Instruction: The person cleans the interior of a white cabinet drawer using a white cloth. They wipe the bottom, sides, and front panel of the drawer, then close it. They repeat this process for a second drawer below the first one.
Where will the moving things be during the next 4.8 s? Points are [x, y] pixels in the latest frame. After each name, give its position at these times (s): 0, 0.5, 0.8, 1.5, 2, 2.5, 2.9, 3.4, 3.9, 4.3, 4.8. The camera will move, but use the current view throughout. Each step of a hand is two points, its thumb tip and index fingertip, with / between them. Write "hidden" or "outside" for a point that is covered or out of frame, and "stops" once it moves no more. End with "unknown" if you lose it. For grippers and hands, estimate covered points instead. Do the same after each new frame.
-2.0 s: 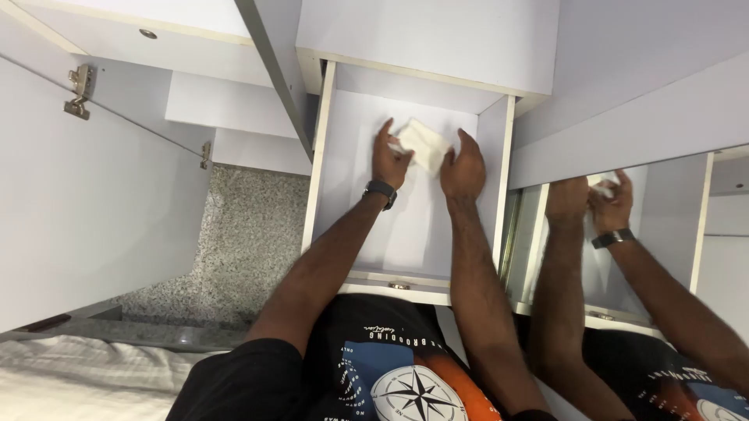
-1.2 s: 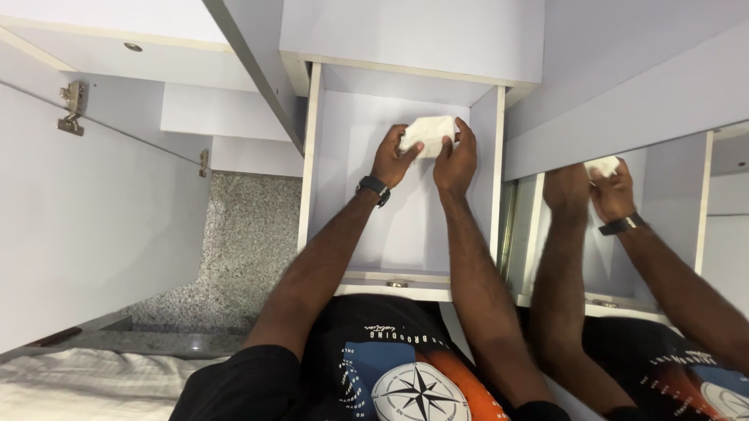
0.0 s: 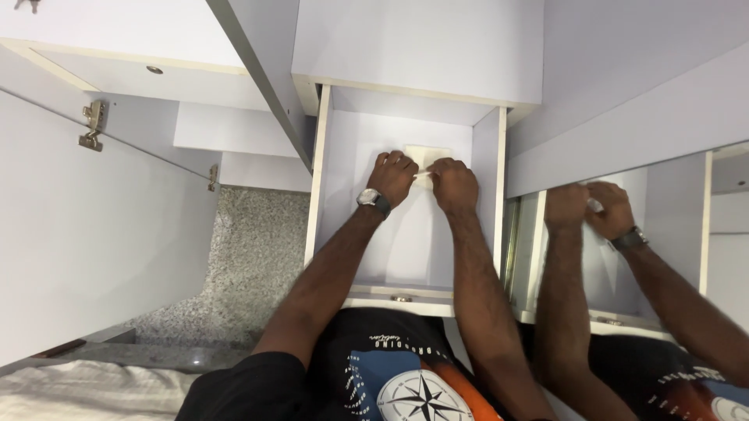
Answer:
white folded cloth: [426, 161] [417, 155] [431, 152] [332, 127] [344, 206] [405, 191] [439, 212] hidden hidden hidden hidden
left hand: [409, 178]/[413, 172] [401, 173]/[412, 160] [425, 178]/[428, 159] [347, 178]/[342, 147] [375, 233]/[368, 227] [399, 235]/[408, 203] [439, 226]/[435, 212] [392, 276]/[401, 265] [369, 252]/[366, 249] [387, 253]/[382, 248] [466, 261]/[456, 254]
right hand: [433, 178]/[429, 172] [426, 173]/[423, 163] [427, 176]/[427, 161] [341, 156]/[329, 134] [359, 221]/[349, 212] [421, 210]/[428, 199] [450, 226]/[452, 222] [413, 274]/[421, 270] [374, 254]/[374, 259] [386, 265]/[391, 257] [472, 248]/[476, 250]

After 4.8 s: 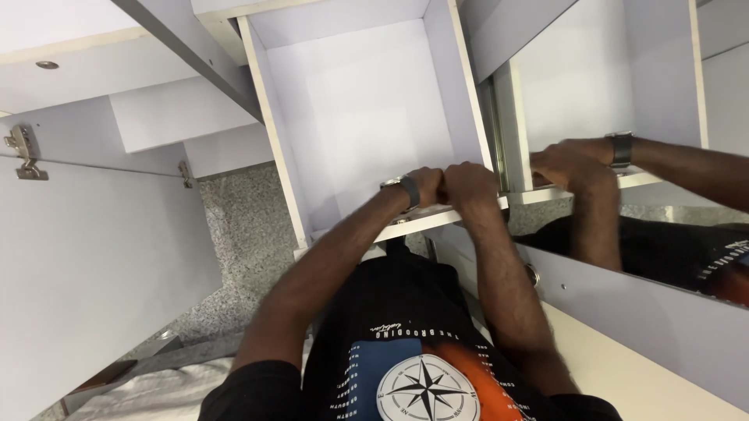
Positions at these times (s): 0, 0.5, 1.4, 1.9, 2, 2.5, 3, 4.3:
white folded cloth: hidden [396, 215] [341, 226] [331, 153] [324, 140] [323, 102] [319, 79] outside
white drawer with lock: [372, 119] [372, 119] [372, 119] [353, 78] [339, 78] [346, 59] [343, 52] [341, 14]
left hand: [451, 202]/[440, 196] [382, 221]/[383, 221] [324, 236]/[320, 232] [315, 161]/[319, 162] [313, 151]/[311, 150] [333, 121]/[329, 116] [328, 104]/[322, 91] [266, 4]/outside
right hand: [454, 187]/[458, 188] [397, 215]/[386, 208] [340, 236]/[327, 224] [331, 163]/[319, 154] [326, 150]/[316, 143] [323, 126]/[321, 116] [320, 102]/[321, 90] [286, 5]/outside

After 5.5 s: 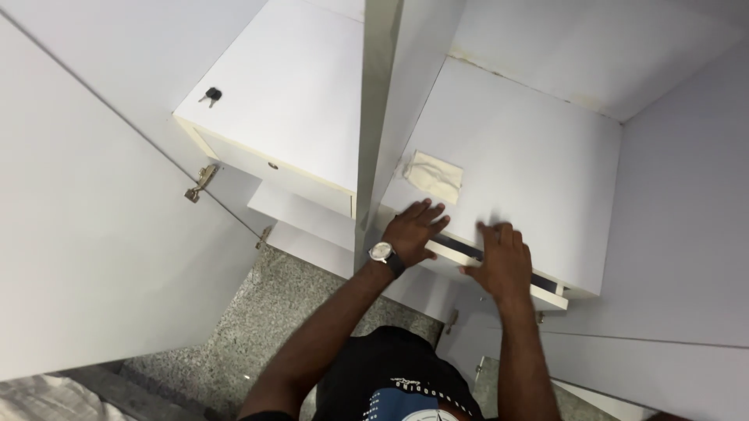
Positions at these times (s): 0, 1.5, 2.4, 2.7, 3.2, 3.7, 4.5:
white folded cloth: [434, 177] [432, 225] [412, 232] [415, 240] [417, 225] [467, 262] [555, 291]
left hand: [433, 257]/[447, 218] [432, 204]/[427, 194] [406, 218]/[405, 212] [413, 219]/[400, 211] [412, 228]/[411, 218] [460, 257]/[465, 246] [537, 288]/[543, 282]
right hand: [460, 266]/[480, 222] [439, 211]/[443, 207] [419, 219]/[426, 222] [427, 217]/[436, 220] [423, 233]/[422, 218] [485, 274]/[478, 251] [556, 301]/[567, 286]

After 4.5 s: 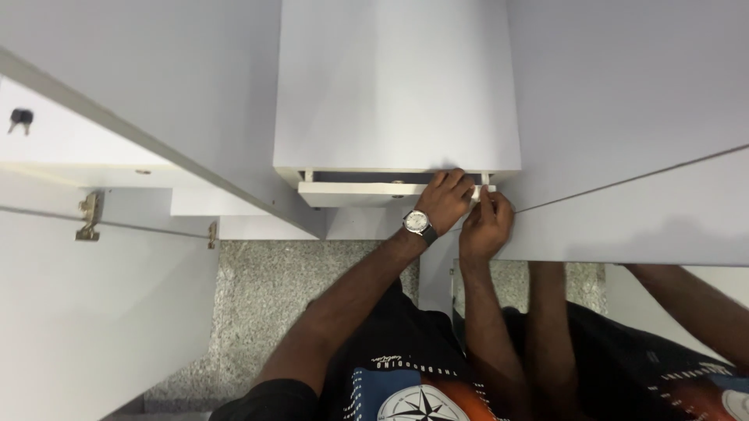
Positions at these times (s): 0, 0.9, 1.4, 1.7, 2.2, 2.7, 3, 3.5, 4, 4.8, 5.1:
white folded cloth: [477, 193] [362, 214] [357, 208] [310, 247] [201, 319] [208, 279] [272, 199] [339, 104] [357, 38] [314, 3] [259, 23]
left hand: [461, 197]/[465, 189] [358, 217]/[356, 208] [358, 217]/[357, 218] [302, 250]/[295, 243] [196, 323]/[187, 315] [209, 270]/[204, 261] [273, 189]/[275, 177] [339, 113]/[330, 77] [346, 37]/[344, 8] [318, 36]/[312, 11] [277, 45]/[264, 30]
right hand: [481, 202]/[485, 185] [368, 206]/[365, 202] [361, 207]/[355, 203] [312, 235]/[312, 223] [195, 302]/[205, 316] [200, 296]/[208, 278] [270, 212]/[270, 195] [341, 125]/[339, 95] [354, 50]/[365, 20] [321, 15]/outside [268, 31]/[265, 3]

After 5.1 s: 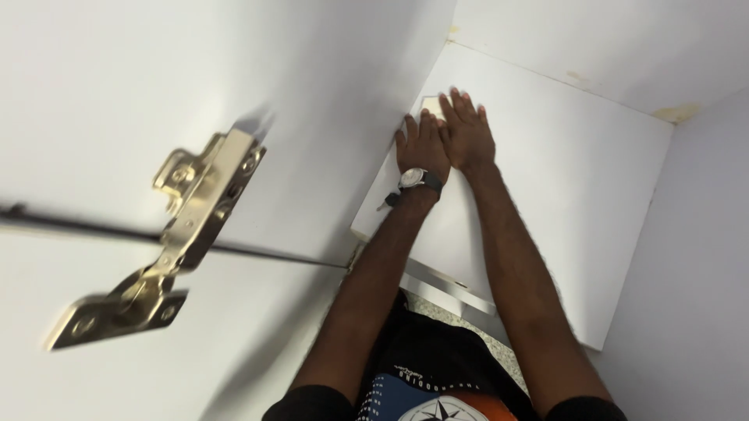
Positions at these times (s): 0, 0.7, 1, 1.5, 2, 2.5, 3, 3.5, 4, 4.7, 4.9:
white folded cloth: [433, 109] [449, 124] [456, 133] [455, 141] [460, 154] [464, 157] [459, 155] [448, 188] [350, 152] [400, 180] [448, 204]
left hand: [442, 133]/[433, 114] [446, 147]/[446, 135] [442, 157]/[444, 132] [443, 169]/[446, 146] [450, 150]/[445, 152] [459, 158]/[459, 139] [451, 157]/[459, 129] [450, 192]/[453, 162] [345, 178]/[352, 154] [387, 200]/[401, 189] [438, 225]/[448, 213]
right hand: [440, 120]/[446, 94] [451, 138]/[468, 115] [471, 155]/[488, 134] [473, 165]/[460, 134] [465, 155]/[478, 134] [485, 150]/[485, 165] [462, 160]/[457, 143] [453, 195]/[454, 171] [360, 167]/[356, 160] [408, 208]/[400, 195] [455, 229]/[447, 221]

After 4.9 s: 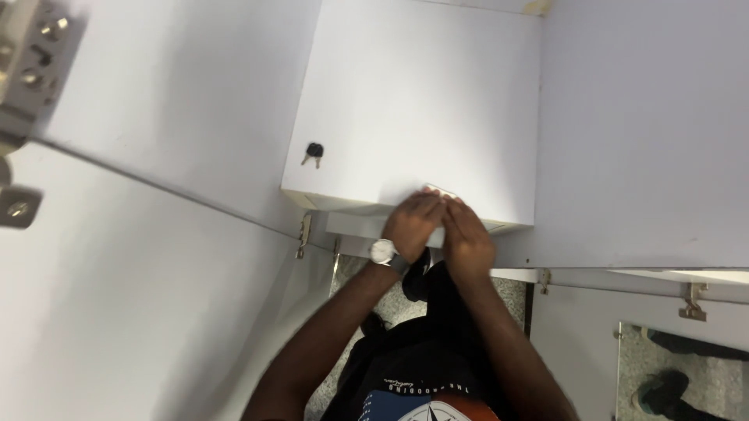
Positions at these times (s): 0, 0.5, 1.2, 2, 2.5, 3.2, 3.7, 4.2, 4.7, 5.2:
white folded cloth: [440, 193] [484, 190] [496, 174] [399, 114] [396, 173] [433, 214] [464, 197] [410, 125] [348, 197] [427, 233]
left hand: [434, 216]/[442, 202] [475, 211]/[491, 194] [487, 195]/[495, 168] [396, 126]/[394, 102] [400, 195]/[398, 169] [431, 237]/[429, 203] [437, 213]/[451, 194] [397, 156]/[399, 135] [339, 232]/[338, 212] [407, 251]/[413, 235]
right hand: [452, 216]/[443, 209] [485, 215]/[492, 197] [491, 192]/[504, 166] [403, 122]/[399, 93] [402, 187]/[403, 159] [452, 226]/[449, 193] [454, 221]/[457, 199] [415, 142]/[412, 119] [345, 219]/[343, 192] [431, 248]/[441, 228]

